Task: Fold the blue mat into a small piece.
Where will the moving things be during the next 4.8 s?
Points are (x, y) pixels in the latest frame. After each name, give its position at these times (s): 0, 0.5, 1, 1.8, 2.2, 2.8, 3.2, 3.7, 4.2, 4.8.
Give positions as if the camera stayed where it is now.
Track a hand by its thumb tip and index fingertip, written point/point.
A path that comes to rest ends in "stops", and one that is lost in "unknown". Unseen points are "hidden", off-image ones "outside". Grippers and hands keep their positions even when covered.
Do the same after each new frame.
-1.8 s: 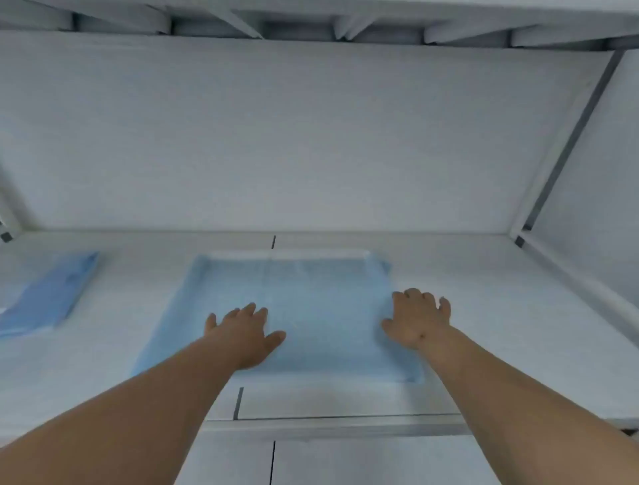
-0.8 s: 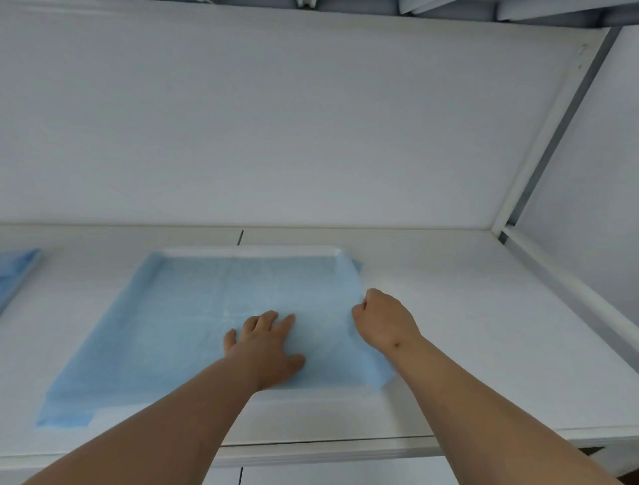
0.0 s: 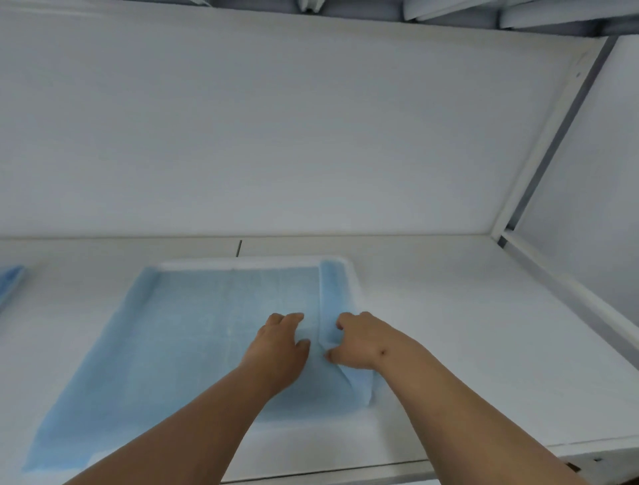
left hand: (305, 336)/(299, 310) (309, 341)/(310, 322) (335, 377)/(323, 336) (315, 359)/(316, 354) (271, 323)/(273, 317) (281, 331)/(277, 316) (284, 332)/(282, 315) (298, 348)/(289, 313) (294, 355)/(285, 316) (289, 355)/(291, 328)
right hand: (328, 354)/(338, 329) (335, 331)/(331, 338) (352, 331)/(349, 335) (331, 314)/(334, 312) (293, 335)/(285, 325) (324, 326)/(326, 324) (348, 327)/(343, 332) (340, 342)/(354, 347) (363, 364)/(362, 366) (359, 394)/(365, 391)

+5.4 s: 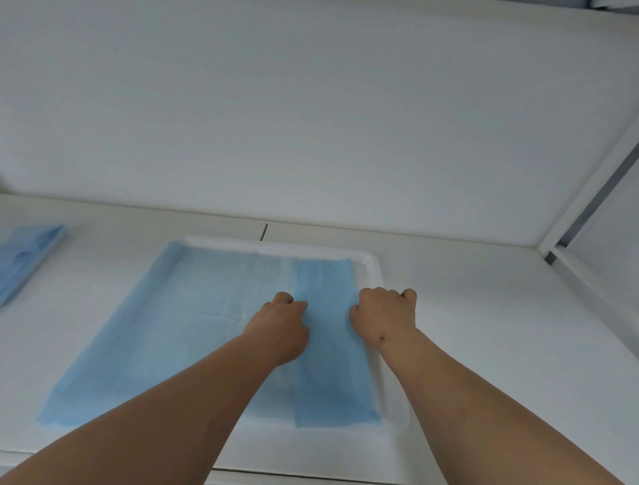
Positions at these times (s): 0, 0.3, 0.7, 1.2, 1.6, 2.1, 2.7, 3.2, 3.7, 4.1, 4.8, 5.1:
light blue mat: (238, 330) (236, 325) (235, 320) (234, 325) (229, 321) (262, 308) (248, 315) (254, 322) (264, 320) (268, 318) (271, 313) (269, 310)
left hand: (304, 322)/(302, 305) (310, 317)/(306, 296) (315, 312)/(309, 287) (319, 317)/(311, 288) (301, 299)/(292, 274) (111, 320)/(96, 309) (98, 315)/(101, 318) (140, 302)/(134, 308) (161, 310)/(157, 288) (145, 316)/(152, 315) (161, 306)/(157, 298) (162, 324)/(161, 310)
right hand: (366, 303)/(368, 314) (362, 291)/(362, 299) (369, 290)/(367, 298) (369, 290)/(360, 290) (314, 285)/(317, 280) (187, 318)/(194, 311) (163, 334)/(175, 317) (175, 329)/(180, 319) (183, 315)/(186, 303) (191, 314)/(191, 310) (192, 325)/(178, 317) (194, 321)/(183, 313)

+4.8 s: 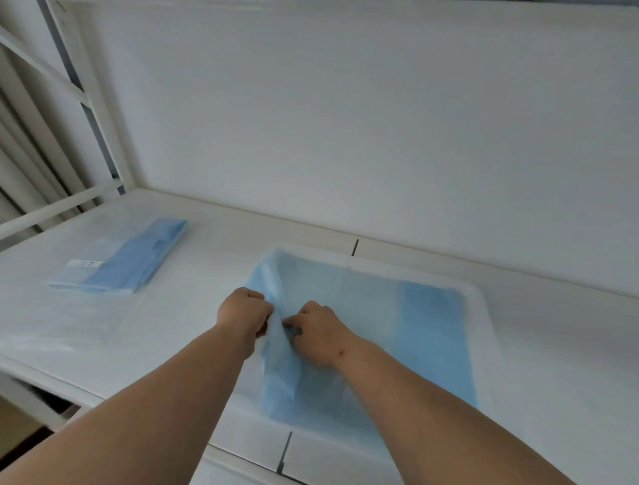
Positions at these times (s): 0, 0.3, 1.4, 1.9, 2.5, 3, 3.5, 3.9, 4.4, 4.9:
light blue mat: (367, 335) (366, 332) (346, 354) (345, 354) (356, 329) (358, 330) (360, 331) (358, 326) (363, 326) (355, 364)
left hand: (267, 309)/(265, 301) (267, 326)/(267, 312) (278, 296)/(288, 288) (281, 306)/(278, 307) (248, 305)/(241, 315) (222, 335)/(232, 321) (230, 338)/(236, 322) (243, 325)/(250, 307) (244, 321)/(270, 305) (307, 307)/(325, 277)
right hand: (294, 332)/(279, 322) (295, 329)/(283, 318) (301, 290)/(306, 311) (313, 299)/(305, 303) (288, 311)/(274, 316) (295, 324)/(291, 321) (308, 324)/(317, 298) (295, 337)/(304, 314) (292, 339)/(306, 313) (341, 287)/(335, 295)

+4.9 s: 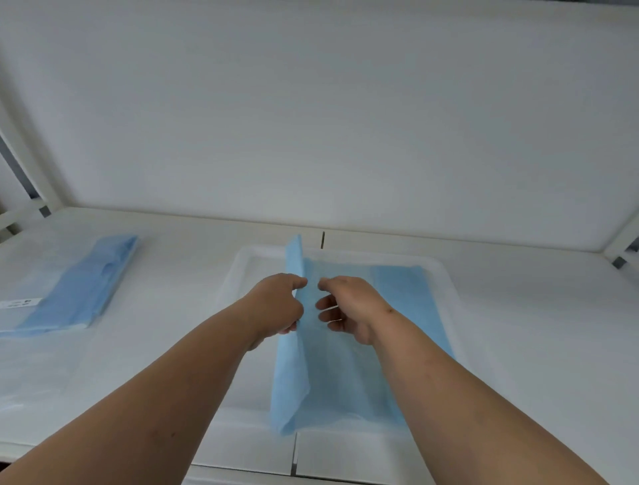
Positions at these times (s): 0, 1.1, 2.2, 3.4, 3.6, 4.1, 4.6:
light blue mat: (347, 352) (370, 349) (369, 349) (416, 355) (422, 355) (415, 353) (417, 353)
left hand: (292, 306)/(304, 273) (352, 307)/(345, 295) (303, 331)/(303, 325) (402, 284)/(401, 274) (432, 299)/(424, 282) (395, 322)/(395, 297) (406, 371)/(394, 309)
right hand: (321, 281)/(316, 290) (381, 311)/(376, 311) (377, 328)/(370, 321) (404, 267)/(389, 293) (434, 266)/(416, 297) (448, 328)/(435, 325) (438, 343)/(429, 322)

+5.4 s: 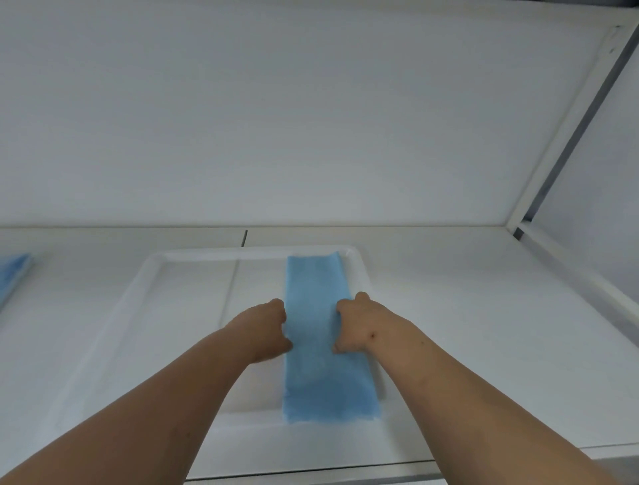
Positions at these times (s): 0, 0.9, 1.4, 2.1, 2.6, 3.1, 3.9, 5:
light blue mat: (321, 337) (323, 336) (324, 333) (329, 307) (313, 298) (301, 300) stops
left hand: (291, 345)/(283, 318) (297, 375)/(306, 342) (303, 338)/(312, 324) (307, 317)/(309, 317) (283, 282)/(278, 298) (278, 296)/(269, 302) (280, 306)/(290, 283) (291, 334)/(281, 336)
right hand: (336, 345)/(342, 320) (338, 345)/(345, 322) (332, 342)/(329, 318) (340, 305)/(342, 313) (337, 277)/(318, 297) (334, 302)/(328, 309) (327, 286)/(335, 285) (316, 292)/(319, 276)

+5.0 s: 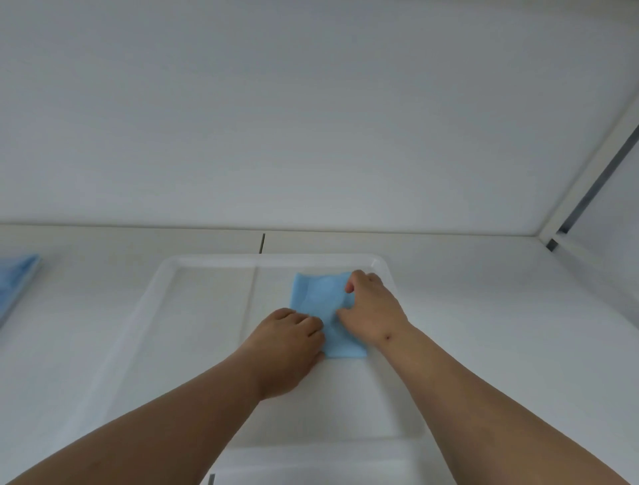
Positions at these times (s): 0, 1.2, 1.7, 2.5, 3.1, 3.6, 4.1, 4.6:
light blue mat: (329, 314) (320, 311) (314, 322) (313, 327) (305, 338) (294, 343) (236, 353) outside
left hand: (318, 356)/(307, 356) (283, 306)/(269, 325) (274, 311)/(268, 323) (293, 312)/(290, 301) (282, 332)/(291, 285) (268, 342)/(273, 329) (208, 322)/(214, 315) outside
right hand: (344, 308)/(347, 290) (343, 307)/(351, 313) (342, 300)/(352, 310) (335, 318)/(334, 302) (331, 324)/(321, 310) (314, 336)/(302, 323) (248, 331)/(256, 339) outside

